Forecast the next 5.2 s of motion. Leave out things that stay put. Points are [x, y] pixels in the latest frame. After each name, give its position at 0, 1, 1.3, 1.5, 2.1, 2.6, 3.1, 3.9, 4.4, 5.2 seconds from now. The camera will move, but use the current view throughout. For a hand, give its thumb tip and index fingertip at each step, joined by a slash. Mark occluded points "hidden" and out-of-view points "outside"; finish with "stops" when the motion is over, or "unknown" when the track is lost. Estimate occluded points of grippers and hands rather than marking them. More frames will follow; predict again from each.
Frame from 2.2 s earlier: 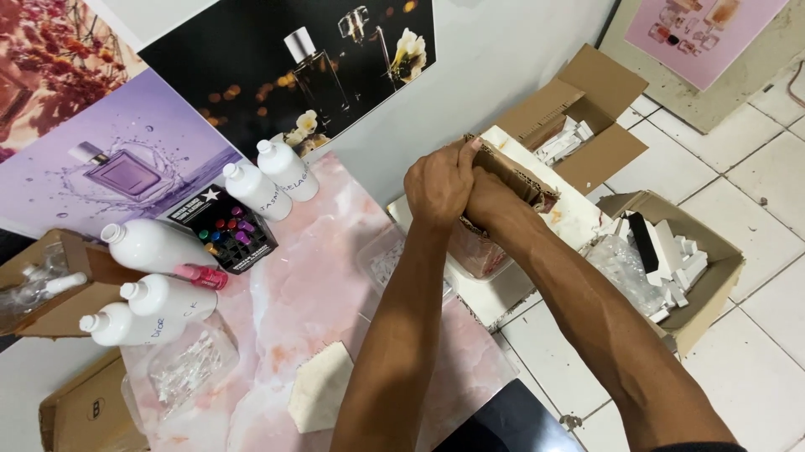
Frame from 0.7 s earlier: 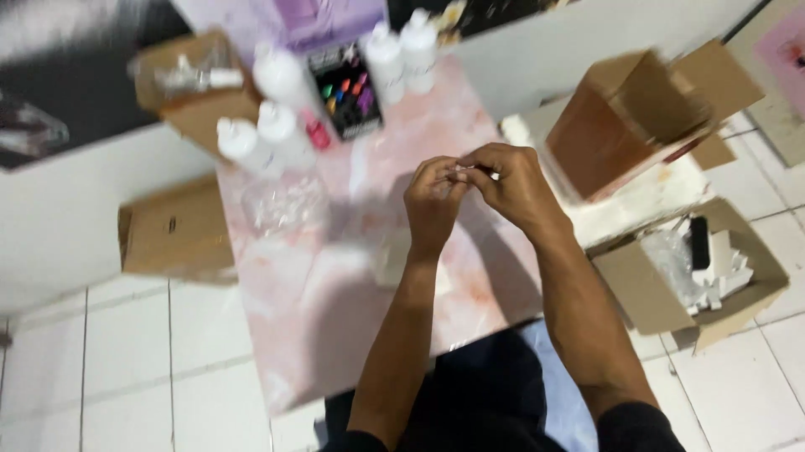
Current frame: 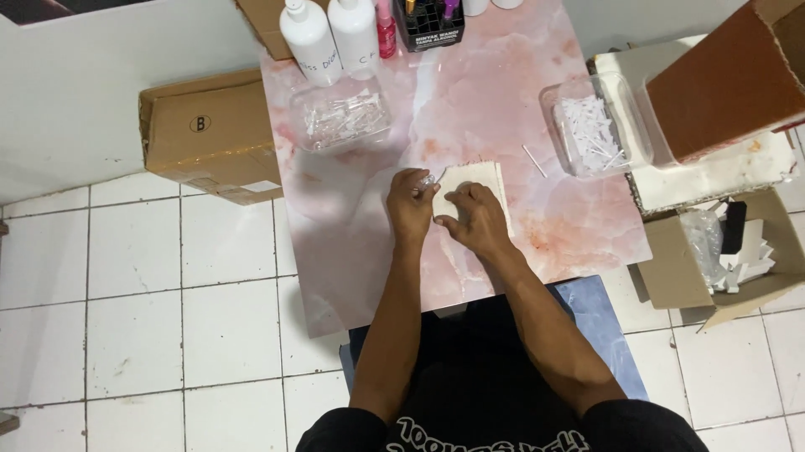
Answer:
cream wiping cloth: [473, 191] [469, 191] [467, 185] [466, 186] [468, 198] [468, 211] [492, 172] [450, 192] [445, 206] [449, 196]
left hand: [439, 186]/[428, 173] [454, 187]/[458, 175] [442, 184]/[448, 169] [436, 176]/[447, 168] [445, 185]/[439, 179] [441, 180]/[439, 179] [445, 186]/[437, 166] [437, 189]/[442, 175] [436, 184]/[437, 161] [442, 189]/[448, 177]
right hand: [436, 216]/[445, 196] [456, 178]/[455, 176] [448, 193]/[453, 171] [448, 195]/[448, 187] [457, 193]/[452, 185] [461, 188]/[469, 188] [483, 158]/[485, 156] [451, 180]/[451, 172] [448, 188]/[449, 191] [450, 184]/[452, 168]

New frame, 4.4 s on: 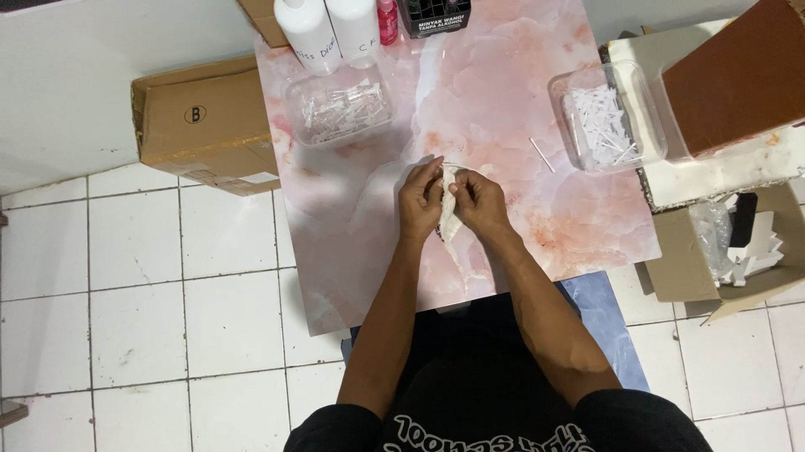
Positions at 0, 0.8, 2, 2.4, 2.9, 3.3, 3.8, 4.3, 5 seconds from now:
cream wiping cloth: [449, 201] [454, 192] [459, 184] [454, 178] [460, 180] [462, 180] [463, 179] [460, 175] [461, 187]
left hand: [440, 180]/[441, 156] [447, 185]/[452, 172] [450, 180]/[444, 169] [443, 185]/[446, 168] [449, 180]/[453, 177] [454, 188]/[450, 170] [438, 178]/[439, 164] [446, 188]/[455, 177] [446, 184]/[448, 179]
right hand: [452, 184]/[453, 186] [454, 181]/[457, 164] [470, 181]/[467, 173] [463, 181]/[464, 163] [467, 187]/[458, 186] [468, 179]/[464, 185] [465, 189]/[463, 185] [453, 190]/[454, 176] [450, 189]/[445, 182]

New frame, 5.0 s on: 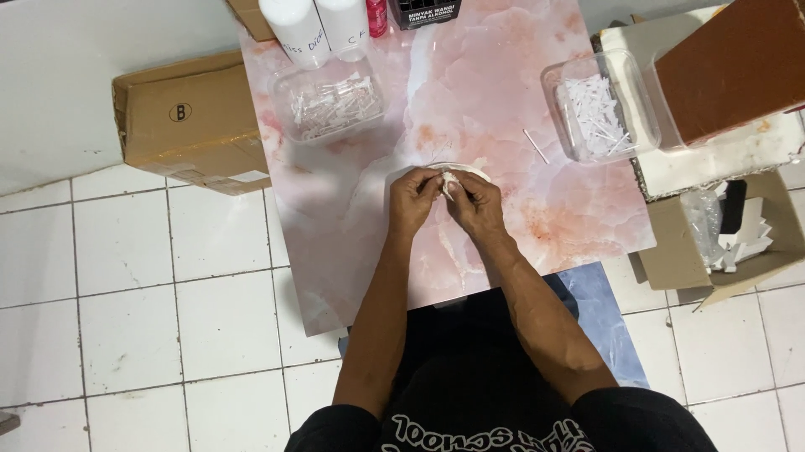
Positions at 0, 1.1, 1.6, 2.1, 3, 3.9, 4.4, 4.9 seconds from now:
small clear glass vial: hidden [441, 179] [442, 178] [444, 177] [444, 179] hidden hidden [424, 176]
left hand: [439, 176]/[441, 172] [435, 171]/[435, 164] [446, 177]/[446, 159] [447, 178]/[446, 165] [452, 183]/[446, 170] [441, 183]/[446, 168] [445, 185]/[447, 165] [434, 180]/[435, 157]
right hand: [443, 181]/[439, 175] [457, 175]/[456, 171] [466, 175]/[463, 156] [469, 175]/[463, 167] [458, 167]/[453, 171] [453, 173]/[452, 172] [455, 174]/[461, 166] [446, 181]/[443, 170]

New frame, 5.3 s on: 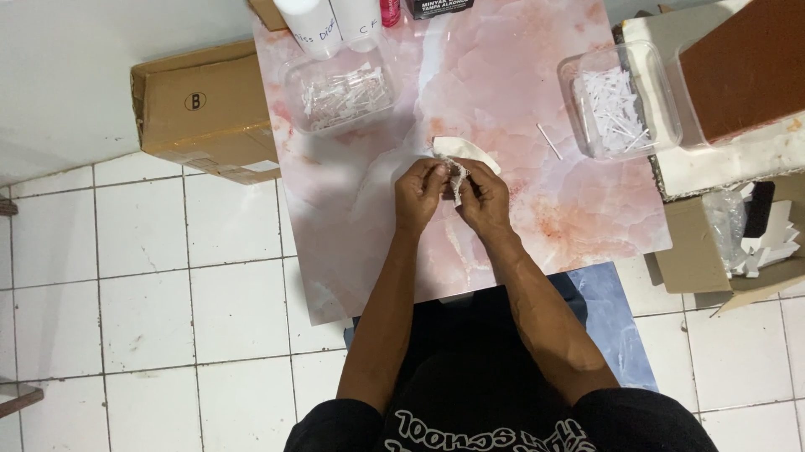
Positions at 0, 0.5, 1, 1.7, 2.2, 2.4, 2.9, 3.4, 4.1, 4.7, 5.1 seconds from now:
cream wiping cloth: [463, 161] [459, 169] [456, 158] [499, 137] [438, 181] [440, 176] [444, 183] [451, 191] [443, 165] [449, 191] [452, 196]
left hand: [443, 165]/[443, 164] [441, 169]/[447, 170] [433, 165]/[443, 177] [434, 162]/[443, 183] [446, 180]/[439, 171] [442, 166]/[444, 182] [434, 169]/[444, 173] [433, 165]/[442, 175] [437, 170]/[449, 162] stops
right hand: [459, 177]/[452, 161] [455, 179]/[461, 156] [432, 201]/[459, 152] [535, 89]/[528, 115] [460, 163]/[450, 154] [449, 175]/[446, 163] [443, 171]/[440, 159] [453, 182]/[459, 164] [444, 175]/[450, 157] [450, 175]/[451, 163] [461, 170]/[457, 166]

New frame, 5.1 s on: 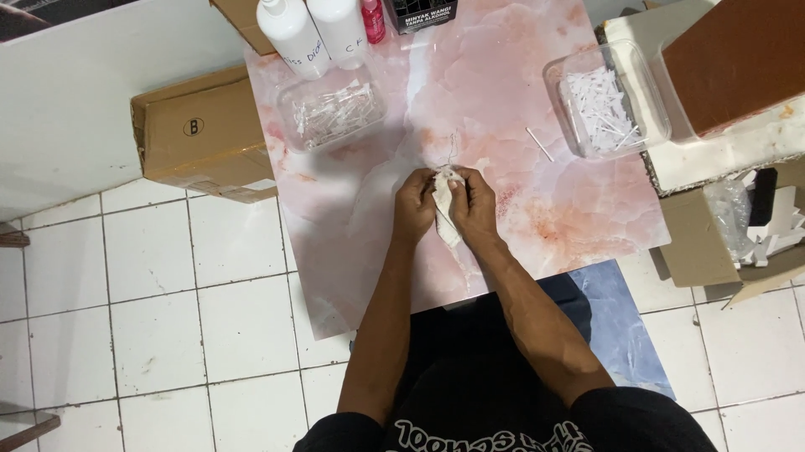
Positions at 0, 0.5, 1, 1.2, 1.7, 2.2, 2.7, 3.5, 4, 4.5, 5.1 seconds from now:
cream wiping cloth: [447, 205] [454, 201] [445, 185] [444, 184] [439, 194] [441, 199] [445, 199] [454, 195] [466, 185] [451, 199] [450, 197]
left hand: [430, 183]/[439, 173] [443, 184]/[446, 173] [435, 180]/[433, 163] [435, 180]/[436, 168] [428, 176]/[435, 174] [426, 174]/[434, 175] [441, 182]/[444, 166] [451, 190]/[448, 179] [445, 183]/[437, 162] stops
right hand: [453, 179]/[449, 175] [457, 169]/[451, 171] [441, 189]/[440, 170] [444, 187]/[443, 171] [438, 194]/[442, 183] [439, 196]/[443, 179] [451, 188]/[446, 181] [457, 178]/[450, 179] [482, 164]/[471, 168] [446, 183]/[442, 176] [450, 185]/[449, 185]

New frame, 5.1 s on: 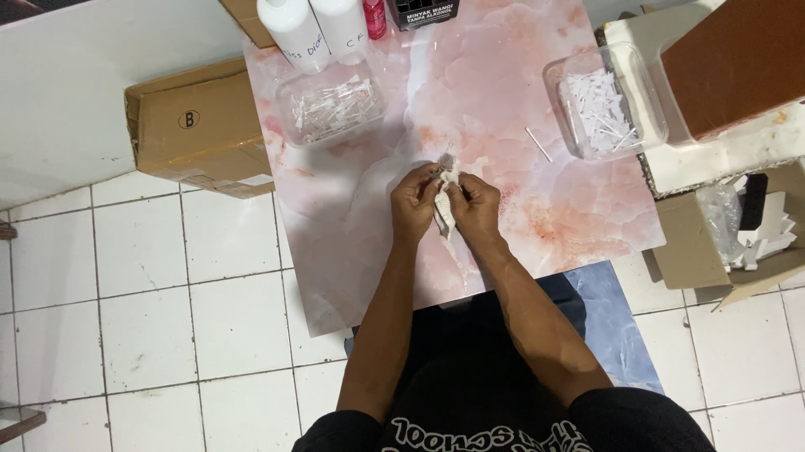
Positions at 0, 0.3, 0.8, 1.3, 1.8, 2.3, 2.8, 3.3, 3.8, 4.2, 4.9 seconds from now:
cream wiping cloth: [448, 196] [448, 198] [511, 172] [452, 181] [451, 191] stops
small clear glass vial: hidden hidden [424, 175] [421, 171] [424, 169] [441, 178] [447, 179] [430, 175] [427, 174] [423, 177] [431, 181]
white plastic applicator stick: [538, 144] [538, 144] [538, 144] [538, 144] [526, 150] [472, 164] [471, 164] [441, 177] [433, 185] stops
left hand: [438, 180]/[438, 165] [431, 178]/[435, 162] [428, 177]/[425, 162] [417, 174]/[421, 157] [421, 175]/[425, 158] [438, 181]/[441, 165] [445, 185]/[449, 171] [437, 180]/[425, 163] [432, 179]/[423, 162] [435, 182]/[423, 164] [429, 179]/[426, 161]
right hand: [448, 184]/[447, 184] [452, 181]/[448, 187] [519, 177]/[507, 175] [456, 192]/[448, 190] [533, 157]/[538, 158] [464, 166]/[476, 153] [469, 169]/[496, 140] [447, 178]/[451, 174] [435, 191]/[433, 188] stops

